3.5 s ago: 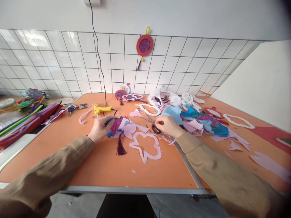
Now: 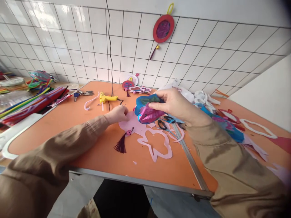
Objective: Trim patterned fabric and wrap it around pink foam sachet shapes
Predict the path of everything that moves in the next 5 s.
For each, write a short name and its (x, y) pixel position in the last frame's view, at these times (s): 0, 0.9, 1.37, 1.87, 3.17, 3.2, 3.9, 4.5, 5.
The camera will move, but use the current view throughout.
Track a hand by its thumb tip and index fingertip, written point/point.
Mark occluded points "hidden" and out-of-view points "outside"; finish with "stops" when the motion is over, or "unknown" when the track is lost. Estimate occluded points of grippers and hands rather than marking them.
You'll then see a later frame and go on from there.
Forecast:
blue and magenta floral fabric piece: (149, 109) (140, 117) (139, 114) (137, 111) (136, 107) stops
pink foam sachet shape with tassel: (132, 124) (132, 110) (138, 116) (137, 114) (135, 117) stops
left hand: (128, 120)/(125, 118) (136, 100)/(134, 108) (139, 108)/(135, 111) (134, 103)/(132, 107) (137, 108)/(128, 107) (136, 108)/(128, 107) (131, 102)/(126, 107) (136, 111)/(132, 108) (135, 110)/(131, 108)
right hand: (146, 105)/(148, 106) (139, 112)/(135, 109) (140, 104)/(142, 106) (141, 106)/(147, 108) unknown

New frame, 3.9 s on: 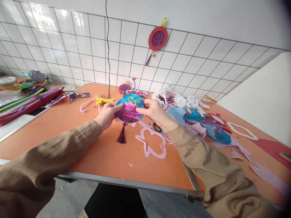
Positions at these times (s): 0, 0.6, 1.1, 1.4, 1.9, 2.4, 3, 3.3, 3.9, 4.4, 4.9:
blue and magenta floral fabric piece: (130, 108) (132, 109) (132, 109) (132, 112) (132, 121) (136, 114) (150, 106) (147, 110) (145, 110) (133, 108) (129, 111)
pink foam sachet shape with tassel: (130, 119) (131, 119) (130, 119) (130, 120) (130, 127) (129, 117) (129, 110) (126, 108) (126, 108) (126, 113) (128, 117)
left hand: (128, 105)/(122, 109) (133, 114)/(128, 110) (132, 112)/(128, 110) (133, 113)/(129, 113) (136, 121)/(129, 121) (135, 117)/(132, 116) (132, 113)/(129, 110) (130, 112)/(128, 109) (127, 109)/(128, 108) (121, 99)/(129, 104) (128, 108)/(126, 111)
right hand: (133, 109)/(137, 109) (138, 104)/(141, 108) (138, 104)/(140, 108) (143, 102)/(139, 89) (134, 108)/(129, 111) (142, 101)/(138, 105) (151, 98)/(152, 99) (145, 100)/(147, 99) (148, 103)/(144, 98) (139, 107)/(142, 103) (136, 107)/(139, 106)

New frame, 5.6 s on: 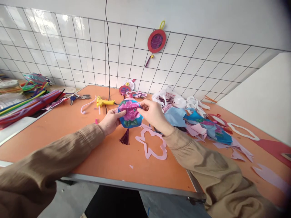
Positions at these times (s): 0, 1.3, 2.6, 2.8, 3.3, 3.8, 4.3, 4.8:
blue and magenta floral fabric piece: (130, 113) (144, 122) (124, 115) (133, 112) (133, 115) (132, 114) stops
pink foam sachet shape with tassel: (130, 117) (129, 111) (126, 105) (127, 105) (131, 120) stops
left hand: (130, 111)/(128, 112) (125, 104)/(130, 111) (126, 113)/(124, 112) (128, 116)/(126, 112) (132, 117)/(130, 115) (130, 112)/(129, 113) (128, 109)/(128, 112) (127, 107)/(128, 111)
right hand: (138, 109)/(139, 110) (137, 112)/(137, 113) (131, 115)/(129, 118) (138, 104)/(139, 105) (136, 106)/(140, 109) (137, 103)/(137, 101) (134, 107)/(142, 112) (133, 109)/(143, 112)

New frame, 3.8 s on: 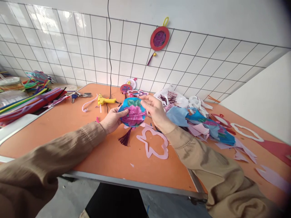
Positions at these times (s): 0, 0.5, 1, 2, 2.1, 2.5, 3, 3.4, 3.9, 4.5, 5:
blue and magenta floral fabric piece: (133, 112) (132, 112) (131, 112) (132, 109) (132, 109) (132, 108) (132, 108) stops
left hand: (131, 110)/(130, 111) (130, 108)/(129, 110) (128, 106)/(130, 109) (129, 107)/(129, 111) (130, 107)/(128, 112) (130, 106)/(127, 112) (133, 112)/(130, 113) (131, 109)/(128, 111) (127, 104)/(123, 111) stops
right hand: (138, 102)/(139, 100) (136, 105)/(144, 110) (134, 107)/(144, 111) (137, 106)/(148, 110) (137, 106)/(148, 110) (138, 106)/(149, 111) (137, 105)/(148, 111) (133, 111)/(133, 110) (131, 114)/(132, 110) (131, 114)/(133, 111) (134, 111)/(134, 112)

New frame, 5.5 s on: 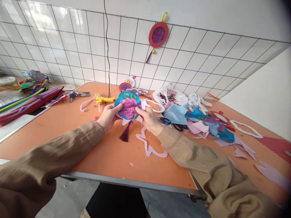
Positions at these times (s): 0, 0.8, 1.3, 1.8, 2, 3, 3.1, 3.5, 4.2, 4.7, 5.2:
blue and magenta floral fabric piece: (128, 106) (128, 107) (129, 107) (129, 107) (130, 109) (133, 116) (134, 115) (136, 107) (133, 112) (126, 112) (127, 115)
pink foam sachet shape with tassel: (131, 113) (131, 114) (131, 114) (130, 117) (130, 119) (130, 121) (130, 120) (128, 123) stops
left hand: (125, 104)/(123, 108) (129, 109)/(124, 110) (128, 109)/(123, 109) (130, 110)/(124, 110) (130, 111)/(127, 111) (135, 118)/(128, 118) (135, 117)/(131, 116) (126, 113)/(124, 107) (133, 108)/(128, 110) (127, 102)/(124, 105) (128, 107)/(124, 110)
right hand: (134, 107)/(133, 109) (136, 106)/(136, 109) (136, 106)/(137, 110) (138, 104)/(140, 98) (139, 103)/(136, 94) (134, 106)/(127, 106) (136, 104)/(129, 103) (142, 101)/(134, 97) (135, 103)/(138, 104) (135, 106)/(137, 108) (132, 107)/(137, 111)

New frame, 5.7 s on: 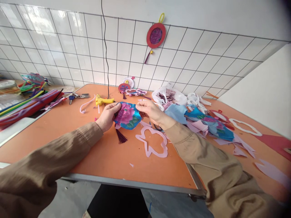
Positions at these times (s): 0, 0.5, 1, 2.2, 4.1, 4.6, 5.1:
blue and magenta floral fabric piece: (127, 116) (123, 115) (132, 101) (136, 101) (145, 142) (137, 139) (135, 140)
black-handled scissors: (157, 127) (156, 121) hidden (139, 108) (133, 153) (126, 146) (123, 145)
light blue fabric scrap: (176, 113) (176, 113) (176, 113) (176, 113) (162, 140) (160, 127) (157, 121)
left hand: (125, 103)/(120, 110) (122, 98)/(121, 105) (135, 100)/(131, 95) (138, 98)/(136, 98) (148, 146)/(149, 139) (142, 143)/(143, 141) (140, 143)/(134, 137)
right hand: (132, 105)/(138, 111) (159, 121)/(158, 121) unknown

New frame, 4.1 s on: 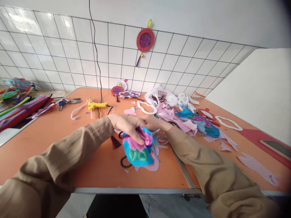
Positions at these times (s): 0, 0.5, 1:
blue and magenta floral fabric piece: (139, 148) (131, 144) (130, 145)
black-handled scissors: (127, 160) (119, 153) (117, 152)
light blue fabric scrap: (156, 142) (153, 130) (151, 123)
left hand: (141, 151)/(142, 145) (136, 148)/(137, 146) (134, 148)/(128, 142)
right hand: (141, 127)/(139, 125) (151, 129)/(148, 128) (144, 115)/(143, 115)

